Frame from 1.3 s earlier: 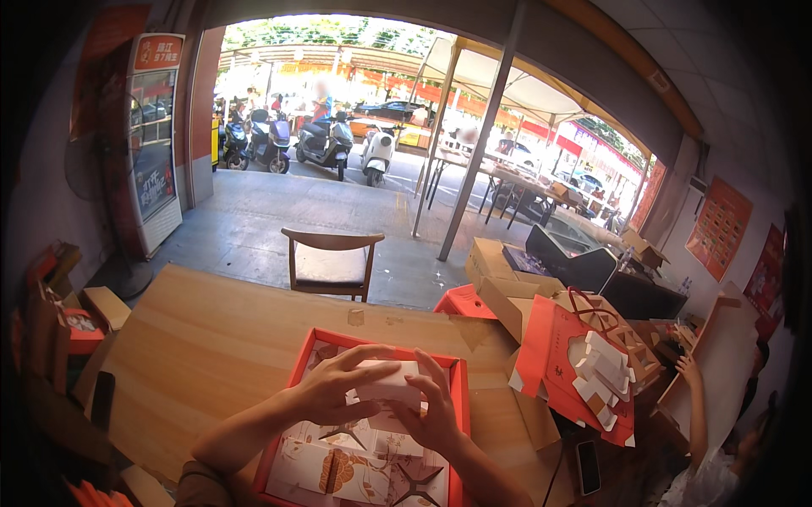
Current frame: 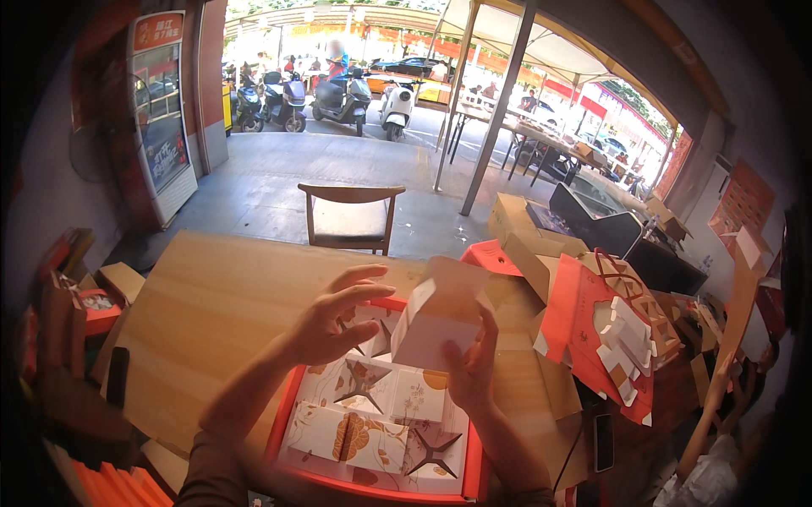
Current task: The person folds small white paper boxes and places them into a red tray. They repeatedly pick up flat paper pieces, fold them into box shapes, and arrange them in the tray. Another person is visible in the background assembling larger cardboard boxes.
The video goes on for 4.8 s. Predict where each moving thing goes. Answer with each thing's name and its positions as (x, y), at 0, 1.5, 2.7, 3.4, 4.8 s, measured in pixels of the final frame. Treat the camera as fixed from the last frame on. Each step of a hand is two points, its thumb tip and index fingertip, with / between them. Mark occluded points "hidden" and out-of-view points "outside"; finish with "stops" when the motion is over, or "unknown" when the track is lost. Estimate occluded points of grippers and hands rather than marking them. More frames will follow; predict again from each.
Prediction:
small white patterned paper box: (435, 327) (426, 330) (419, 334) (378, 381) (393, 386)
left hand: (374, 322)/(393, 297) (393, 369)/(402, 292) (395, 383)/(396, 287) (346, 397)/(391, 357) (353, 408)/(396, 372)
right hand: (438, 346)/(472, 303) (423, 354)/(438, 332) (406, 371)/(445, 324) (455, 328)/(468, 305) (428, 341)/(443, 318)

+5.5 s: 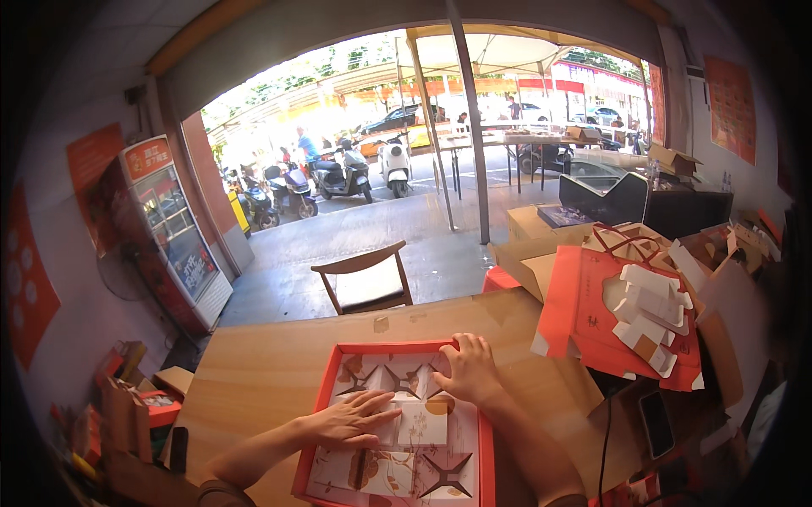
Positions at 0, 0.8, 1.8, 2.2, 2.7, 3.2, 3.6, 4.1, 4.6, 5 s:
small white patterned paper box: (378, 422) (356, 425) (356, 425) (356, 425) (356, 425) (356, 425) (356, 425) hidden hidden hidden
small white patterned paper box: (644, 346) (644, 346) (639, 333) (621, 334) (418, 331) (378, 372) (383, 365) (393, 380) (379, 407) (383, 408)
left hand: (381, 444)/(399, 411) (297, 367)/(301, 356) (314, 367)/(314, 356) (317, 368)/(318, 360) (338, 374)/(319, 324) (380, 406)/(362, 330) (395, 405)/(354, 333) (401, 420)/(369, 371) (372, 404)/(373, 358) (369, 408)/(374, 379)
right hand: (436, 374)/(446, 351) (441, 348)/(453, 327) (625, 346)/(664, 325) (614, 341)/(638, 299) (470, 367)/(446, 316) (408, 386)/(434, 324) (392, 408)/(403, 365) (396, 414)/(400, 381) (404, 426)/(407, 367) (408, 420)/(408, 390)

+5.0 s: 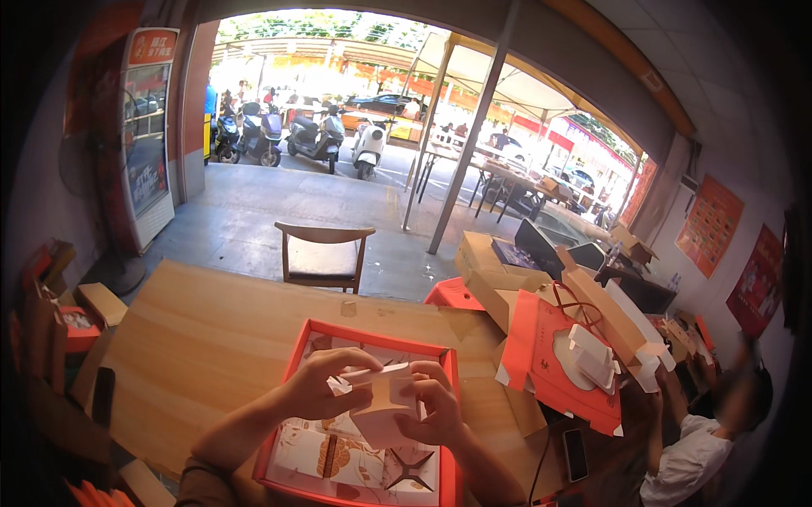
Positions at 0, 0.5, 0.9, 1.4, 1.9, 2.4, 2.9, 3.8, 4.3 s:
small white patterned paper box: (384, 403) (394, 408) (391, 415) (392, 416) (391, 414) (387, 418) (386, 421) (409, 413) (396, 362)
left hand: (368, 401)/(379, 374) (378, 401)/(397, 390) (376, 393)/(398, 385) (374, 394)/(392, 382) (374, 390)/(393, 381) (375, 398)/(387, 394) (378, 407)/(396, 396) (368, 411)/(403, 395) (367, 394)/(362, 336)
right hand: (392, 415)/(406, 389) (397, 416)/(419, 370) (398, 406)/(412, 378) (404, 402)/(406, 372) (397, 403)/(402, 367) (386, 410)/(389, 372) (392, 406)/(405, 393) (423, 370)/(418, 369) (409, 397)/(430, 347)

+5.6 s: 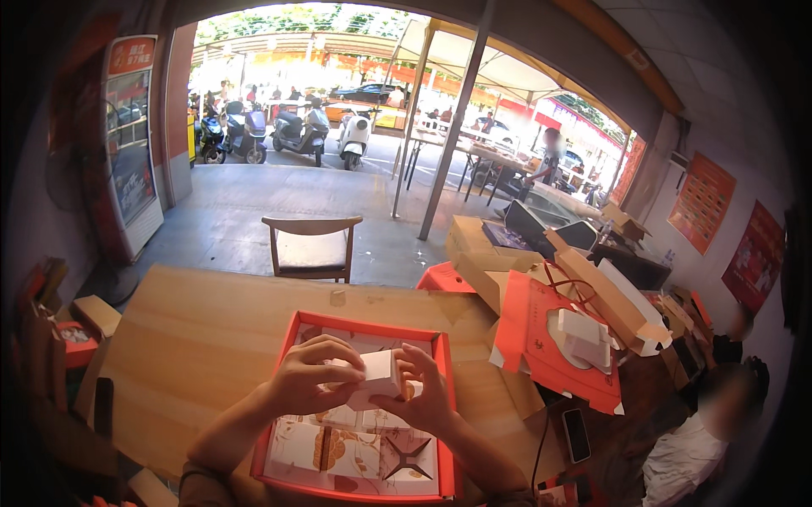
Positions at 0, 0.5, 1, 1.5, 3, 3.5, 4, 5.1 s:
small white patterned paper box: (376, 379) (373, 378) (371, 371) (369, 380) (378, 358) (384, 350) (378, 357) (378, 374)
left hand: (356, 383)/(364, 378) (356, 381)/(364, 374) (359, 390)/(371, 385) (352, 410)/(348, 320) (352, 394)/(347, 315) (354, 380)/(356, 322) (368, 402)/(386, 389) (354, 395)/(371, 335)
right hand: (369, 401)/(396, 348) (366, 397)/(391, 355) (372, 387)/(397, 355) (374, 405)/(394, 381) (390, 377)/(406, 355) (393, 375)/(390, 346) (396, 381)/(396, 331) (396, 362)/(402, 324)

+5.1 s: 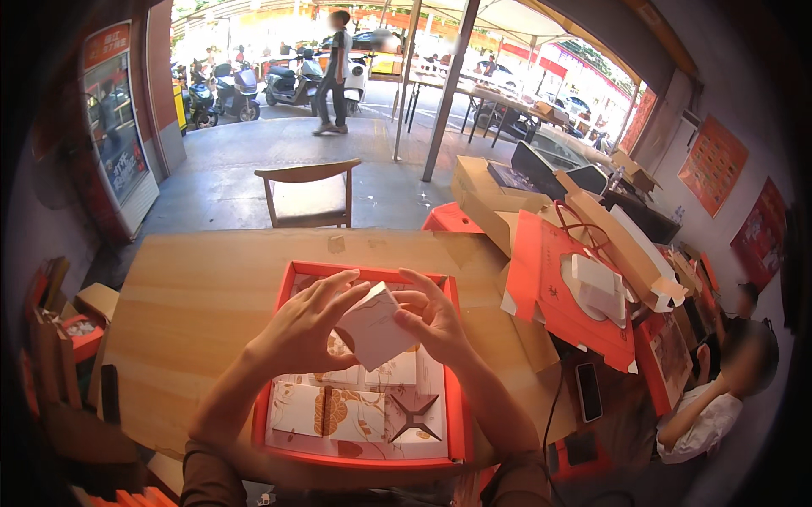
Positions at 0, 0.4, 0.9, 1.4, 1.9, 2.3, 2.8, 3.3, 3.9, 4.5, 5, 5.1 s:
small white patterned paper box: (378, 327) (369, 324) (365, 308) (398, 277) (421, 291) (416, 294) (422, 310) (426, 316) (419, 317) (408, 315) stops
white folding paper box blank: (596, 286) (596, 286) (596, 286) (596, 286) (596, 286) (596, 286) (596, 286) (596, 286) (596, 286) (596, 286) (538, 293) (524, 299)
flat red gift bag with handles: (570, 290) (570, 290) (570, 290) (570, 290) (570, 290) (570, 290) (570, 290) (570, 290) (570, 290) (527, 301) (503, 317) (493, 317)
pile of flat white box blanks: (604, 274) (604, 274) (604, 274) (604, 274) (604, 274) (604, 274) (604, 274) (604, 274) (604, 274) (604, 274) (568, 273) (557, 273)
left hand: (353, 351)/(367, 284) (349, 348)/(367, 294) (356, 342)/(345, 267) (335, 322)/(333, 262) (346, 332)/(354, 272) (398, 319)/(427, 270) (392, 330)/(428, 293) (393, 325)/(432, 300) (400, 325)/(417, 296) (297, 298)/(303, 271) (444, 306)/(436, 274) (431, 315)/(426, 281)
right hand: (398, 312)/(403, 269) (409, 303)/(405, 269) (376, 337)/(384, 285) (413, 299)/(432, 249) (431, 301)/(439, 268) (429, 281)/(438, 256) (434, 288)/(431, 268) (426, 286)/(424, 266) (422, 285)/(424, 263) (436, 295)/(416, 278) (483, 320)/(460, 311) (487, 319)/(463, 310)

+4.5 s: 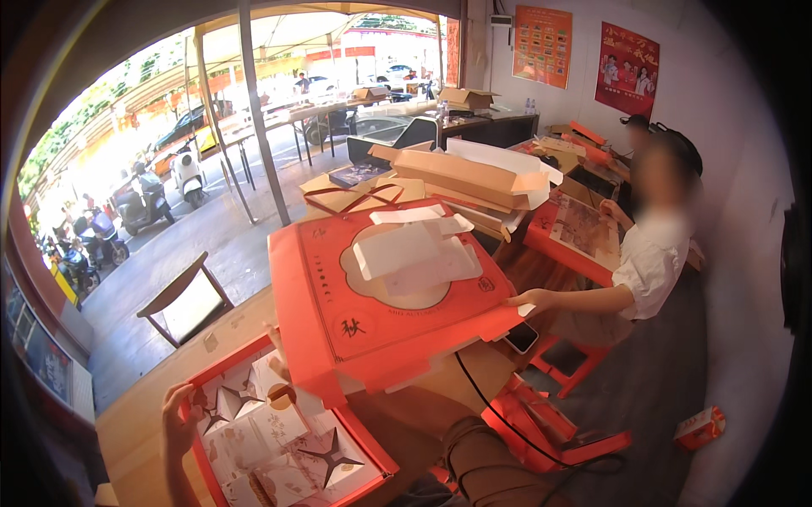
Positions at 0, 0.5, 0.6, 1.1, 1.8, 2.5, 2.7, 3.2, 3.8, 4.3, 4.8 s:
white folding paper box blank: (403, 251) (386, 279) (379, 292) (306, 366) (214, 443) (158, 442) (156, 444) (162, 434) (166, 440) (215, 375) (249, 376)
flat red gift bag with handles: (387, 289) (379, 315) (371, 321) (274, 388) (183, 458) (154, 475) (146, 471) stops
pile of flat white box blanks: (425, 223) (403, 241) (394, 248) (304, 314) (178, 397) (130, 419) stops
left hand: (199, 407)/(190, 384) (291, 350)/(277, 325) (286, 364)/(271, 336) (195, 441)/(175, 407) outside/(147, 499) outside outside (188, 461)/(146, 432) (184, 470)/(147, 437) (228, 417)/(182, 368) (262, 418)/(218, 369)
right hand: (293, 340)/(274, 335) (361, 330)/(339, 334) (366, 326)/(344, 330) (343, 291)/(317, 303) (269, 400)/(245, 367) (290, 383)/(272, 355) (289, 376)/(272, 348) (280, 406)/(248, 372) (280, 397)/(244, 360) (251, 392)/(233, 352) (266, 388)/(263, 379)

